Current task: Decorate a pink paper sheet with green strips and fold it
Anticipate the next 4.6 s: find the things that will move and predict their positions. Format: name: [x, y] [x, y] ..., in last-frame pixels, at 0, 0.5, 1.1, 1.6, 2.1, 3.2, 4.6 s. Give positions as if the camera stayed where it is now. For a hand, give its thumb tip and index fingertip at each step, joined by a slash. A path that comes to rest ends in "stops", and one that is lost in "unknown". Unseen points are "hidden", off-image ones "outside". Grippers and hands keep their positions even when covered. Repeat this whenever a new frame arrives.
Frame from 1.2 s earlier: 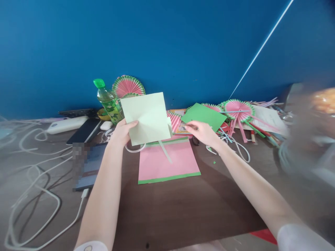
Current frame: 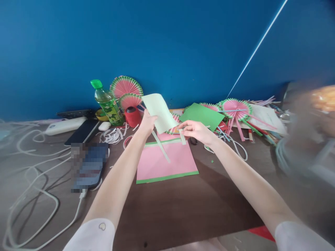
pale green paper sheet: [160, 114] [166, 122] [162, 129] stops
pink paper sheet with green edges: [166, 160] [166, 160] [172, 168] stops
long pale green paper strip: [162, 148] [162, 148] [164, 168] [165, 166] [160, 166] [163, 162] [164, 159]
short pale green paper strip: [182, 137] [179, 144] [179, 148] [187, 152] [189, 156] [193, 155] [193, 151]
left hand: [161, 118]/[158, 109] [155, 132]/[155, 125] [159, 176]/[167, 167] [152, 169]/[162, 167] [161, 162]/[158, 159] [164, 158]/[157, 156] [159, 154]/[159, 156]
right hand: [180, 132]/[179, 131] [176, 138]/[177, 139] [176, 142]/[176, 144] [183, 148]/[182, 148] [183, 156]/[183, 156] [188, 155]/[186, 155] [191, 145]/[190, 146]

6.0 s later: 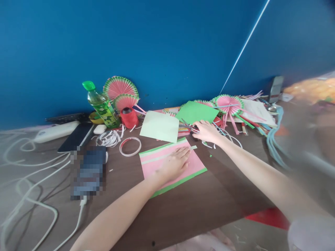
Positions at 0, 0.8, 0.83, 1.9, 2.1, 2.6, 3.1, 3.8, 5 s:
black-handled scissors: [193, 128] [205, 118] [205, 119] [217, 161] [216, 161] [216, 158] [219, 159] [218, 157] [207, 167]
right hand: [194, 134]/[194, 126] [209, 125]/[209, 113] [210, 126]/[209, 115] [215, 161]/[212, 166] [214, 162]/[212, 167] [216, 160]/[213, 161] [219, 160]/[215, 163] [220, 161]/[212, 156] [202, 168]/[205, 168]

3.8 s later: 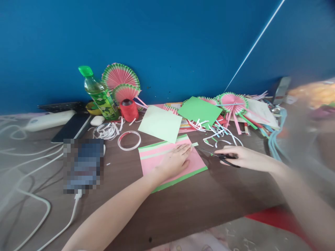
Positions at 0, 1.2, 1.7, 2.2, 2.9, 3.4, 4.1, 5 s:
black-handled scissors: [220, 156] [208, 166] [207, 166] [207, 165] [207, 164] [208, 165] [208, 164] [212, 132]
right hand: [221, 160]/[213, 155] [203, 166]/[205, 167] [201, 165]/[204, 167] [202, 165]/[204, 167] [202, 165]/[204, 166] [201, 165]/[204, 166] [201, 165]/[204, 165] [211, 137]/[213, 136]

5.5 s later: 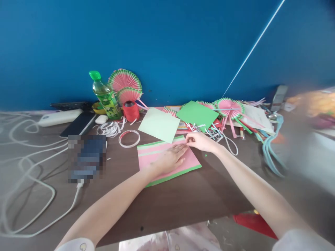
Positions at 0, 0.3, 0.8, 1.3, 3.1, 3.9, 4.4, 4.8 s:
thin roll of tape: [129, 139] [129, 139] [129, 139] [129, 139] [130, 138] [155, 129] stops
left hand: [185, 159]/[188, 147] [184, 160]/[188, 146] [176, 154]/[183, 138] [172, 155]/[182, 137] [141, 138]/[136, 139] [155, 135]/[162, 120] [161, 140]/[164, 121] [162, 140]/[166, 125]
right hand: [190, 142]/[190, 143] [189, 145]/[187, 144] [190, 146]/[186, 146] [186, 145]/[183, 144] [174, 132]/[173, 136] [157, 131]/[154, 120] [158, 128]/[152, 119] [158, 129]/[154, 123]

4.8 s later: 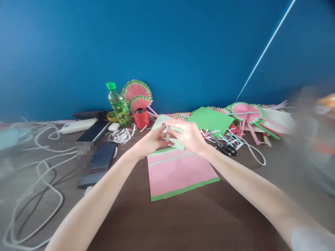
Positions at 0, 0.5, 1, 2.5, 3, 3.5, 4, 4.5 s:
thin roll of tape: [167, 134] [167, 138] [163, 140] [168, 140] [168, 140] [165, 140] [149, 143] [146, 145]
small piece of white tape: hidden hidden [170, 130] [170, 132] [169, 132] [166, 132] [175, 138] [179, 143]
left hand: [174, 143]/[177, 128] [172, 143]/[175, 134] [167, 138]/[172, 138] [165, 135]/[170, 137] [164, 135]/[172, 135] [165, 135]/[166, 139] [152, 146]/[154, 147] [172, 151]/[173, 153]
right hand: [169, 131]/[164, 126] [172, 128]/[175, 129] [171, 125]/[177, 127] [171, 131]/[177, 122] [172, 129]/[178, 123] [169, 134]/[170, 128] [172, 135]/[169, 134] [182, 147]/[183, 146]

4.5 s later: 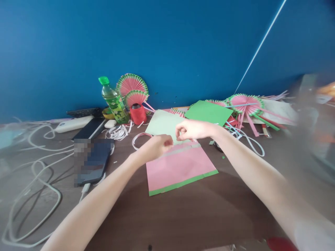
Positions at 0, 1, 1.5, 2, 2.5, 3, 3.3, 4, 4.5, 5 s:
small piece of white tape: [176, 137] [176, 141] [181, 138] [178, 143] [181, 145] [183, 143] [183, 143] [184, 142] [195, 141] [196, 146]
left hand: [170, 146]/[170, 148] [174, 143]/[173, 148] [173, 141]/[172, 146] [174, 144]/[172, 150] [174, 146]/[172, 151] [177, 149]/[172, 148] [176, 151]/[171, 148] [176, 145]/[171, 146] [190, 143]/[187, 148] [194, 147]/[190, 152]
right hand: [179, 141]/[180, 140] [176, 139]/[178, 137] [186, 135]/[191, 139] [182, 143]/[184, 145] [185, 145]/[189, 147] [196, 146]/[204, 142] [194, 150]/[203, 144] [194, 149]/[204, 144] [194, 134]/[205, 137] [197, 136]/[205, 139]

